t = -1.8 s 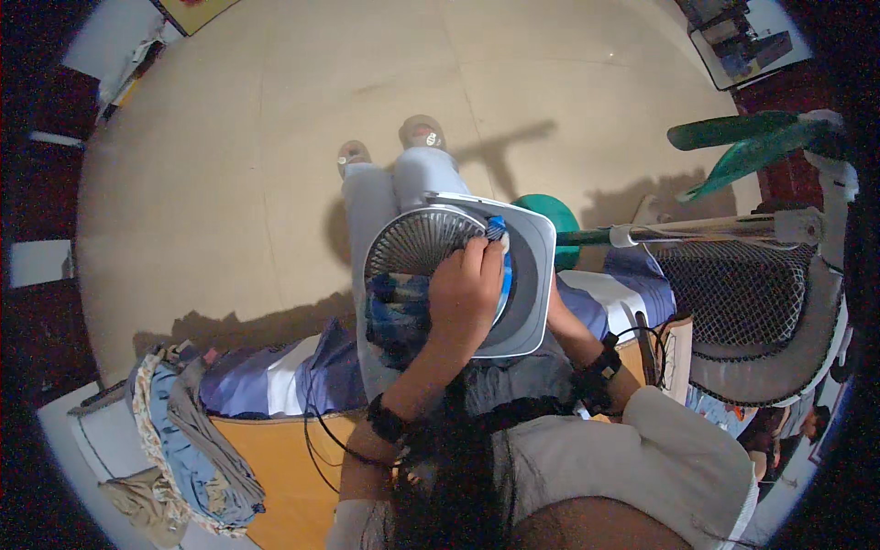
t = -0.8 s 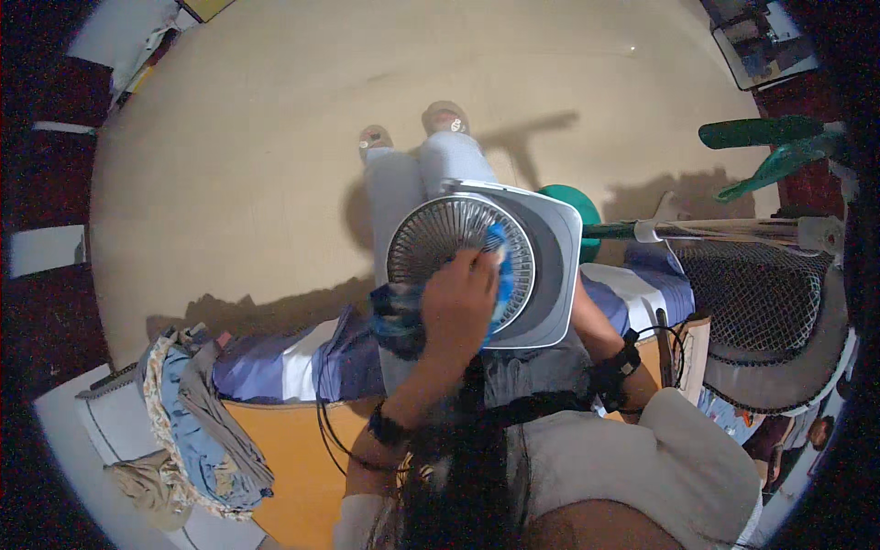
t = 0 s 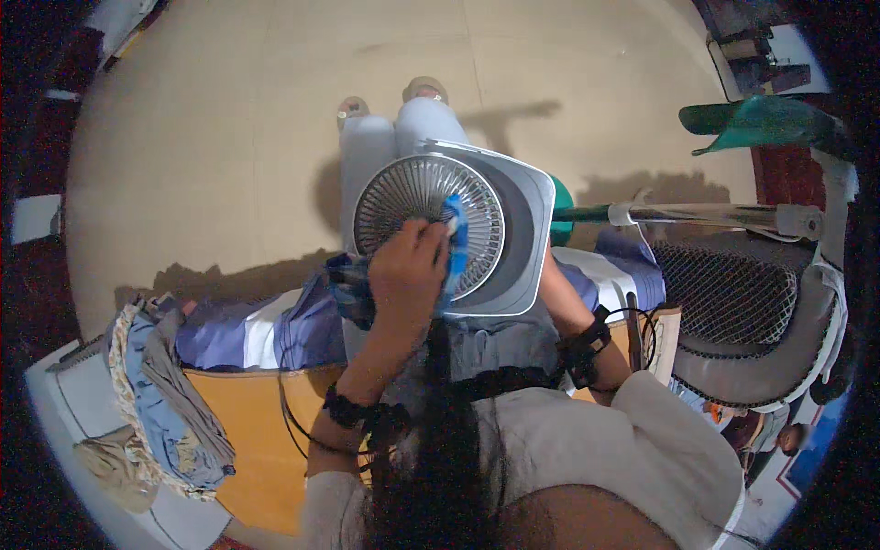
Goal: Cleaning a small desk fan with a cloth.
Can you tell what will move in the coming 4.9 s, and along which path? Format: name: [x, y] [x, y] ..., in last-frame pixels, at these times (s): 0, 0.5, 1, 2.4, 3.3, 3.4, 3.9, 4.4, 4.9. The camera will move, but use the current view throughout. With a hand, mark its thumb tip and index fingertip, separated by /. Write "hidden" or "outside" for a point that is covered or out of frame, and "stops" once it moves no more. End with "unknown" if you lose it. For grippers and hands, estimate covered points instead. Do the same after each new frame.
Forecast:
blue plaid cloth: [382, 276] [389, 271] [395, 277] [384, 273] [371, 255] [373, 253] [381, 258] [402, 262] [378, 245]
left hand: [442, 245]/[440, 229] [460, 245]/[460, 230] [468, 249]/[466, 238] [458, 249]/[458, 232] [426, 251]/[438, 233] [441, 249]/[453, 232] [454, 251]/[464, 237] [475, 254]/[490, 242] [445, 234]/[455, 220]
right hand: [531, 202]/[503, 197] [535, 204]/[505, 199] [530, 204]/[503, 199] [524, 198]/[507, 189] [520, 198]/[503, 192] [514, 202]/[507, 190] [537, 190]/[499, 182] [532, 191]/[497, 186] [519, 188]/[508, 176]

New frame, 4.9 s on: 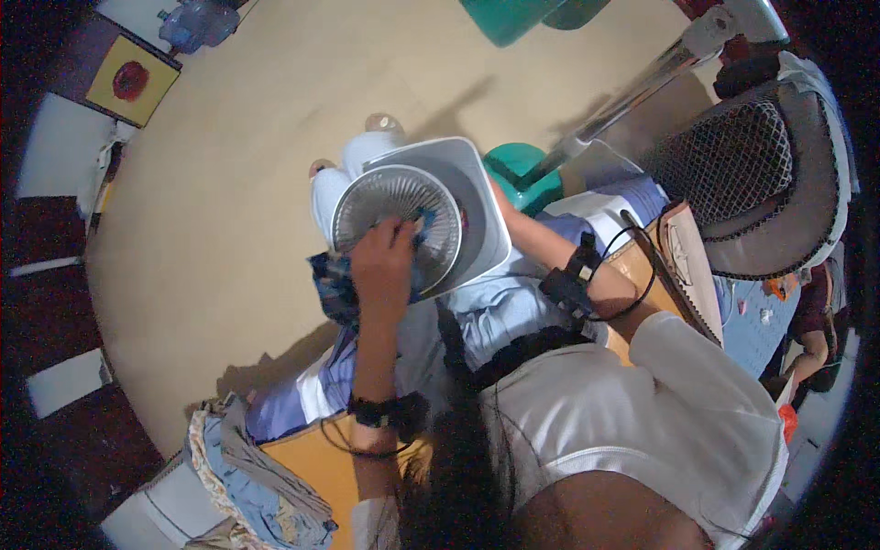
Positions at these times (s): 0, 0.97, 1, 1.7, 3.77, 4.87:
blue plaid cloth: [353, 275] [336, 270] [333, 270] [336, 272] [342, 290] [330, 283]
left hand: [406, 241]/[406, 226] [403, 242]/[407, 227] [393, 242]/[399, 226] [389, 255]/[398, 241] [392, 284]/[400, 267] [375, 263]/[381, 246]

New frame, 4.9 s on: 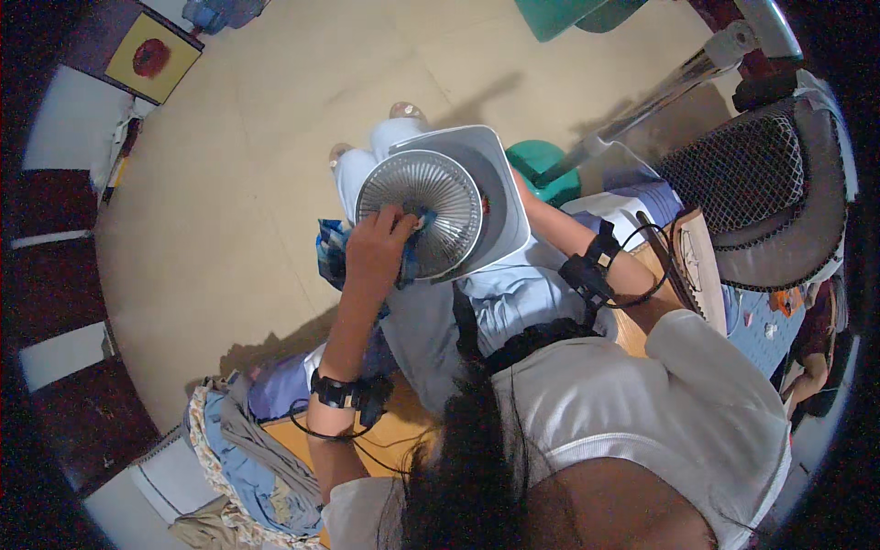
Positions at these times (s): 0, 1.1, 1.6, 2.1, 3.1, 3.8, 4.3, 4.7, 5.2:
blue plaid cloth: [356, 253] [353, 303] [369, 295] [387, 282] [394, 270] [380, 290] [383, 286] [383, 302] [366, 295]
left hand: [402, 238]/[410, 222] [397, 285]/[397, 274] [401, 257]/[394, 251] [404, 251]/[395, 244] [401, 246]/[392, 238] [393, 258]/[385, 251] [395, 264]/[384, 253] [377, 282]/[367, 274] [380, 269]/[372, 259]

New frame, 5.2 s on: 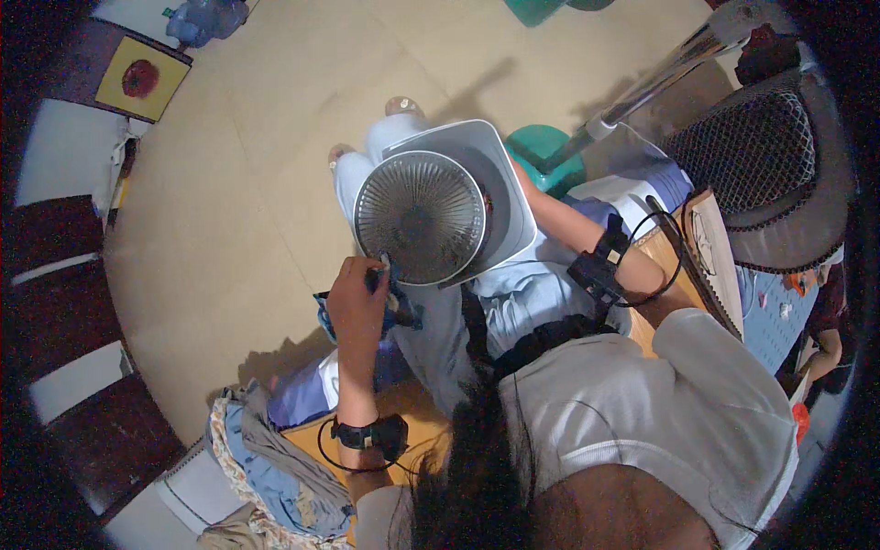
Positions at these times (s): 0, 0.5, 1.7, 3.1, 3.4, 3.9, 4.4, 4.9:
blue plaid cloth: [371, 305] [363, 282] [357, 282] [351, 280] [377, 266] [354, 276] [352, 280] [361, 253]
left hand: [383, 278]/[373, 268] [399, 243]/[390, 231] [383, 256]/[374, 244] [379, 258]/[373, 243] [390, 239]/[383, 226] [375, 253]/[368, 241] [369, 260]/[361, 249] [390, 234]/[388, 221]

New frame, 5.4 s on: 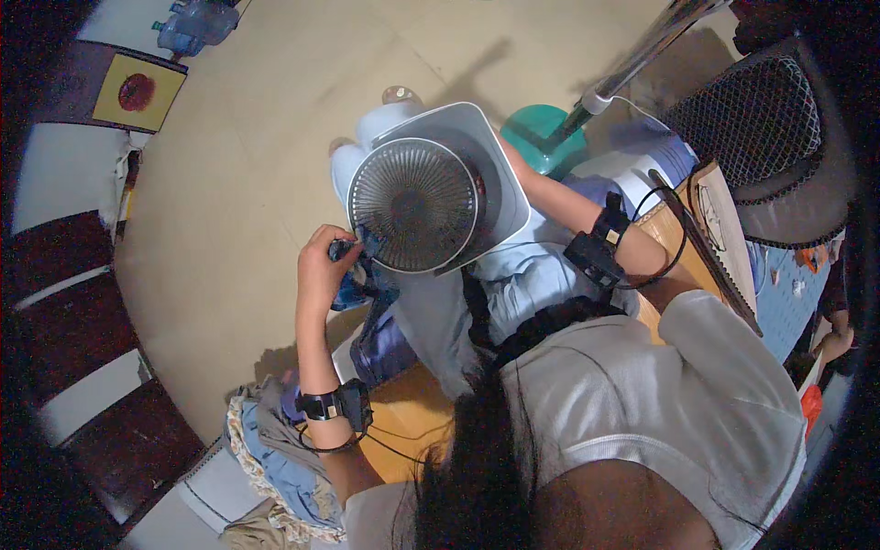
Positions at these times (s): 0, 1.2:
blue plaid cloth: [356, 274] [356, 245]
left hand: [356, 247]/[347, 240] [387, 221]/[383, 208]

